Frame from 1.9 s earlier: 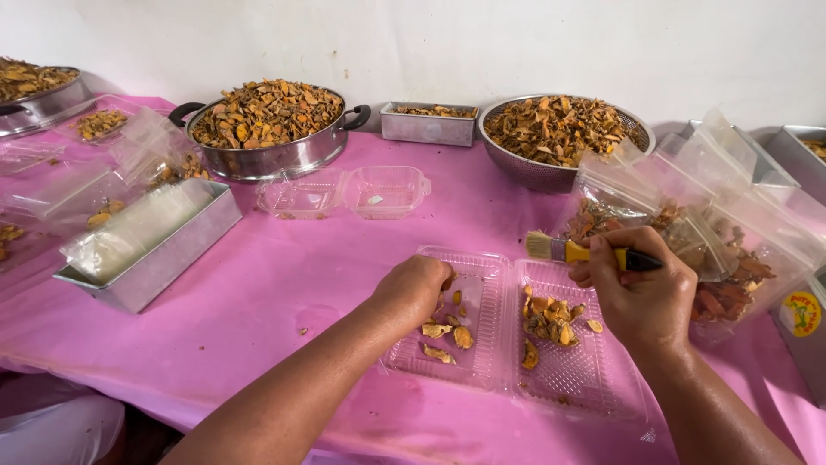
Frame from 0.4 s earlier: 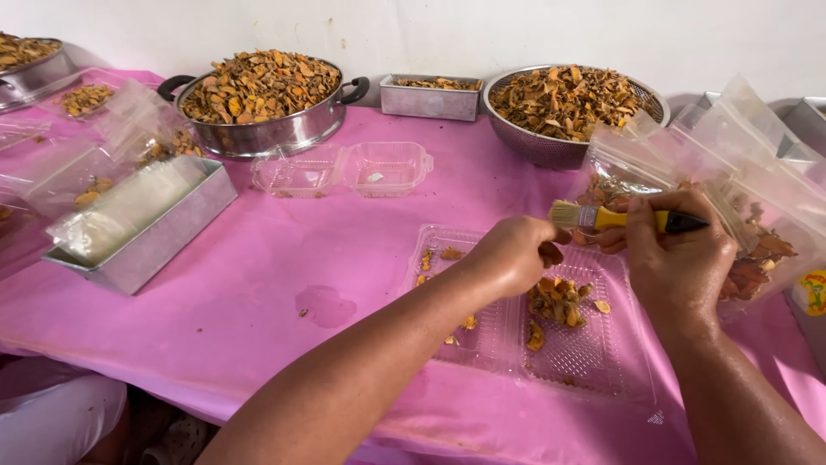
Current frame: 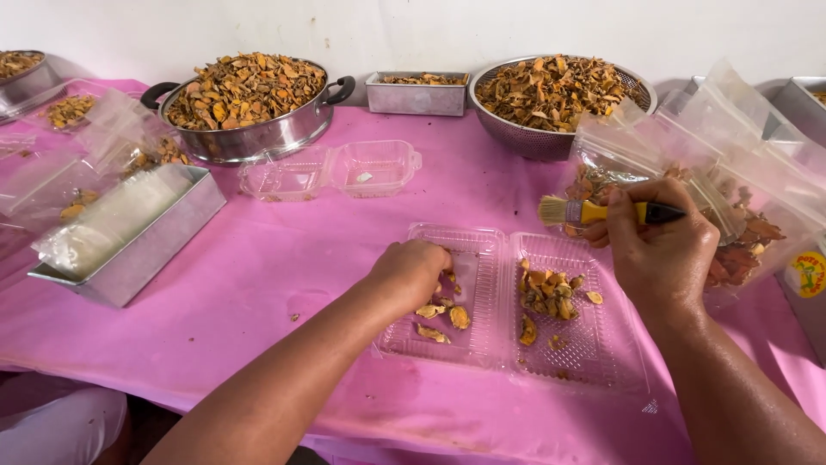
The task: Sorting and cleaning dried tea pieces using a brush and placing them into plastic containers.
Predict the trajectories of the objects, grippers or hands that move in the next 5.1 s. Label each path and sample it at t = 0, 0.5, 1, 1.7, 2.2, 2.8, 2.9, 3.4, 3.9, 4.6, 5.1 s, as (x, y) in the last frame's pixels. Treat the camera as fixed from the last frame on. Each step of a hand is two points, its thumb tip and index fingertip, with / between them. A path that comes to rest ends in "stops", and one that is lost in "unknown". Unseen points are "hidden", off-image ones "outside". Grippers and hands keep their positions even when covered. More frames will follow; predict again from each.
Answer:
yellow-handled brush: (607, 212) (603, 216) (565, 236) (607, 213) (587, 226) (571, 226) (554, 243) (625, 192) (631, 194) (623, 204) (619, 207)
round dried tea slice: (460, 316) (460, 316) (460, 316) (462, 320) (464, 323) (471, 257) (477, 253) (498, 235) hidden hidden hidden
left hand: (434, 285)/(454, 290) (460, 292)/(462, 293) (478, 249)/(479, 248) (559, 256)/(557, 263) (453, 330)/(458, 329) (463, 265)/(465, 264) (462, 267)/(467, 259) (489, 245)/(487, 242) (473, 266)/(486, 283) (424, 255)/(432, 261) (428, 259)/(432, 265)
right hand: (612, 192)/(614, 205) (610, 197)/(610, 209) (579, 217)/(580, 230) (613, 190)/(619, 205) (593, 208)/(596, 219) (580, 222)/(579, 221) (566, 236)/(565, 234) (656, 171)/(677, 192) (660, 167)/(669, 187) (647, 177)/(656, 193) (644, 178)/(653, 195)

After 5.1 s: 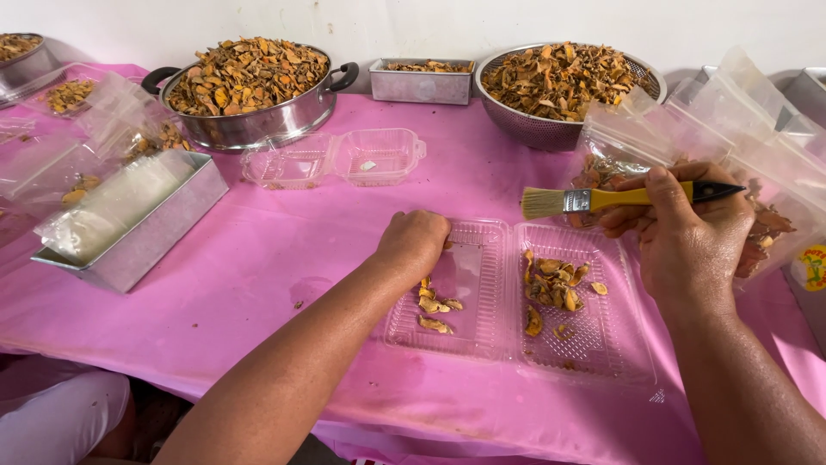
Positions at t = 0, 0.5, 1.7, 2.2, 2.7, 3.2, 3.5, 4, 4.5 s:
yellow-handled brush: (626, 198) (594, 199) (621, 197) (617, 200) (587, 204) (578, 219) (586, 207) (584, 211) (641, 184)
orange-brown dried tea piece: (448, 244) (477, 215) hidden hidden hidden hidden hidden hidden hidden
pale curled dried tea piece: (434, 306) (434, 306) hidden (451, 275) (463, 254) (465, 250) (472, 249) (475, 227) (517, 243)
left hand: (431, 250)/(435, 256) (483, 226)/(479, 224) (425, 312)/(438, 315) (457, 272)/(453, 278) (472, 241)/(472, 237) (472, 232)/(469, 230) (478, 234)/(478, 232) (474, 212)/(471, 208) (519, 231)/(522, 224)
right hand: (653, 169)/(661, 186) (607, 189)/(609, 195) (635, 173)/(644, 190) (631, 176)/(636, 192) (608, 193)/(603, 200) (607, 203)/(603, 211) (615, 193)/(614, 200) (599, 196)/(600, 204) (672, 156)/(675, 178)

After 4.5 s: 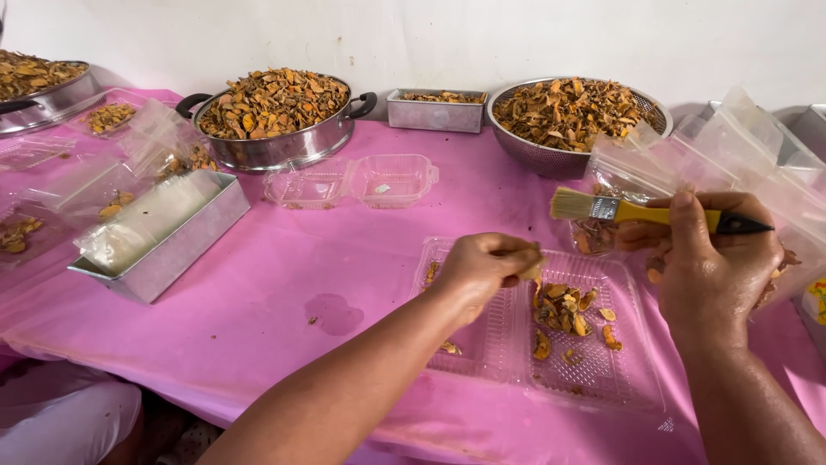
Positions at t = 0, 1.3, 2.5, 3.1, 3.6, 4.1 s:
yellow-handled brush: (652, 214) (562, 265) (562, 267) (563, 268) (569, 261) (649, 220)
pale curled dried tea piece: (530, 269) (560, 324) stops
left hand: (532, 257)/(535, 250) (428, 274)/(448, 267) (425, 285)/(441, 288) (431, 318)/(451, 299) (484, 265)/(484, 256) (530, 271)/(531, 262)
right hand: (682, 189)/(685, 210) (561, 260)/(565, 264) (557, 264)/(562, 266) (557, 263)/(562, 263) (578, 253)/(579, 256) (670, 194)/(671, 216)

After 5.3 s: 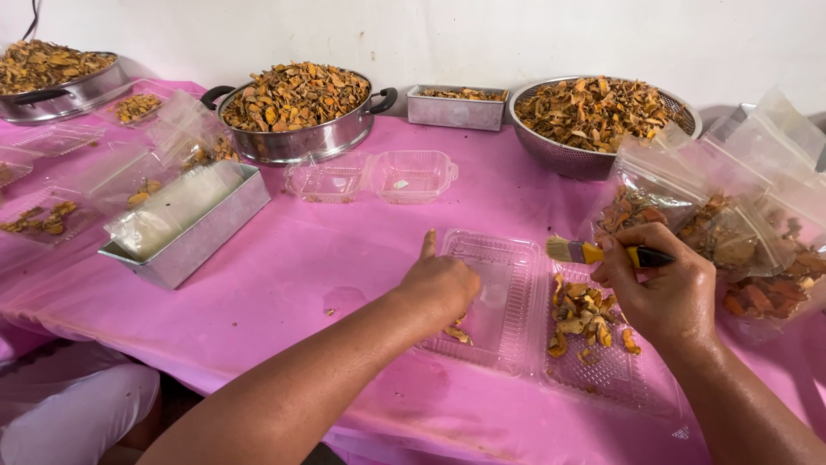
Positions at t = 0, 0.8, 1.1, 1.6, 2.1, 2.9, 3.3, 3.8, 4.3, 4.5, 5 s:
yellow-handled brush: (604, 253) (605, 248) (598, 259) (669, 226) (648, 234) (633, 241) (634, 243) (584, 264) (618, 243) (589, 266) (675, 224)
small yellow dried tea piece: (455, 310) (455, 310) (455, 310) (455, 310) (457, 318) (459, 329) (471, 309) (487, 282) (504, 254) (503, 242) hidden
left hand: (438, 303)/(446, 315) (471, 265)/(486, 268) (492, 259)/(505, 256) (527, 256)/(529, 250) (515, 289)/(552, 293) (434, 322)/(452, 328) (436, 318)/(447, 327) (487, 267)/(488, 259) (509, 254)/(503, 257) (505, 245)/(502, 241) (600, 291)/(618, 283)
right hand: (607, 242)/(608, 246) (625, 236)/(626, 239) (614, 240)/(612, 250) (686, 199)/(693, 212) (660, 207)/(661, 222) (646, 215)/(642, 230) (642, 217)/(643, 231) (600, 256)/(597, 258) (632, 231)/(633, 241) (603, 241)/(607, 254) (696, 188)/(697, 216)

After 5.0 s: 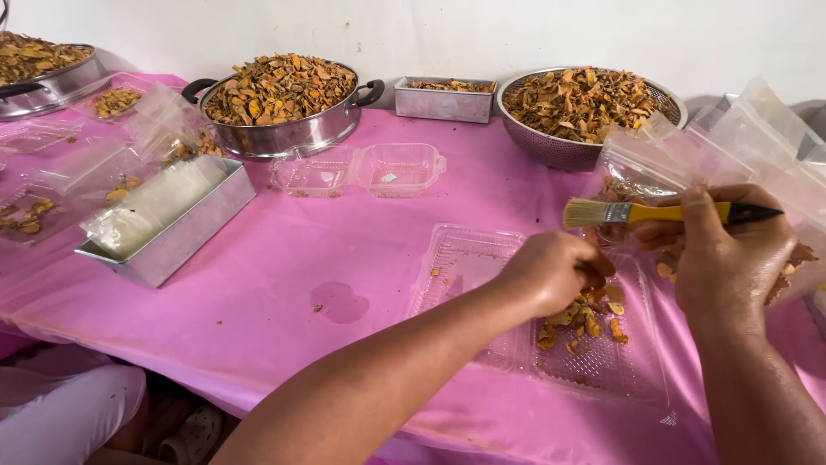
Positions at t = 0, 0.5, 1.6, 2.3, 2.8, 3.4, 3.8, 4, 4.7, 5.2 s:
yellow-handled brush: (665, 213) (649, 222) (633, 230) (630, 231) (629, 231) (628, 234) (622, 236) stops
left hand: (591, 281)/(609, 273) (463, 325)/(471, 330) (424, 301)/(437, 293) (443, 321)/(447, 336) (470, 304)/(473, 314) (415, 318)/(433, 332) (409, 327)/(441, 327) (440, 318)/(439, 328) (415, 334)/(432, 347) (458, 284)/(466, 286)
right hand: (686, 177)/(687, 205) (663, 198)/(667, 215) (640, 205)/(642, 221) (640, 205)/(640, 223) (637, 208)/(640, 224) (633, 212)/(636, 224) (629, 215)/(633, 225) (627, 215)/(632, 226) (621, 220)/(628, 232) (623, 222)/(625, 230)

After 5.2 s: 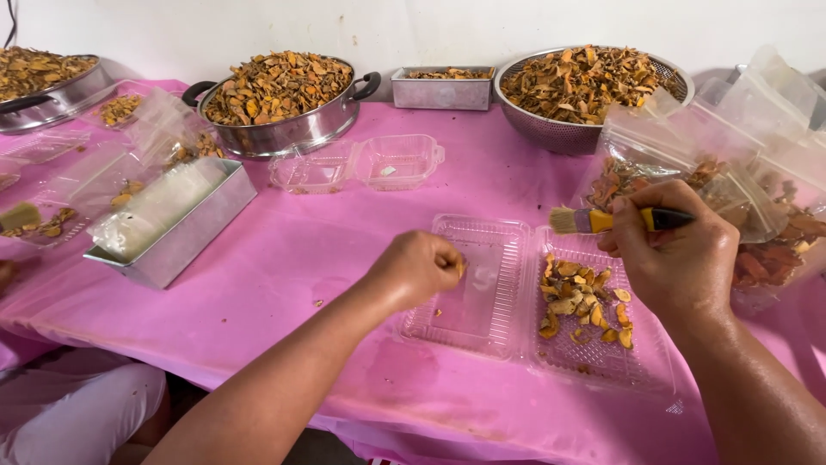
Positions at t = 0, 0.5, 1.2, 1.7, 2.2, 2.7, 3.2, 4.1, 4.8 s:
yellow-handled brush: (616, 221) (595, 234) (585, 239) (698, 179) (648, 202) (640, 210) (635, 214) (657, 199) (630, 216)
large clear ribbed clamshell container: (532, 297) (532, 297) (532, 297) (532, 297) (532, 297) (540, 296) (541, 296) (532, 299) (489, 315)
small brown dried tea fragment: (460, 266) (484, 237) (493, 201) hidden hidden hidden hidden hidden hidden
left hand: (458, 274)/(466, 275) (490, 242)/(490, 236) (499, 202)/(495, 197) (582, 253)/(590, 250) (443, 280)/(452, 288) (436, 306)/(443, 285) (421, 308)/(435, 316) (570, 268)/(581, 276) (500, 324)/(504, 311)
right hand: (621, 203)/(624, 212) (603, 211)/(612, 222) (596, 219)/(598, 229) (738, 150)/(740, 175) (664, 178)/(670, 196) (658, 186)/(660, 204) (649, 188)/(653, 203) (671, 176)/(679, 195) (641, 196)/(637, 204)

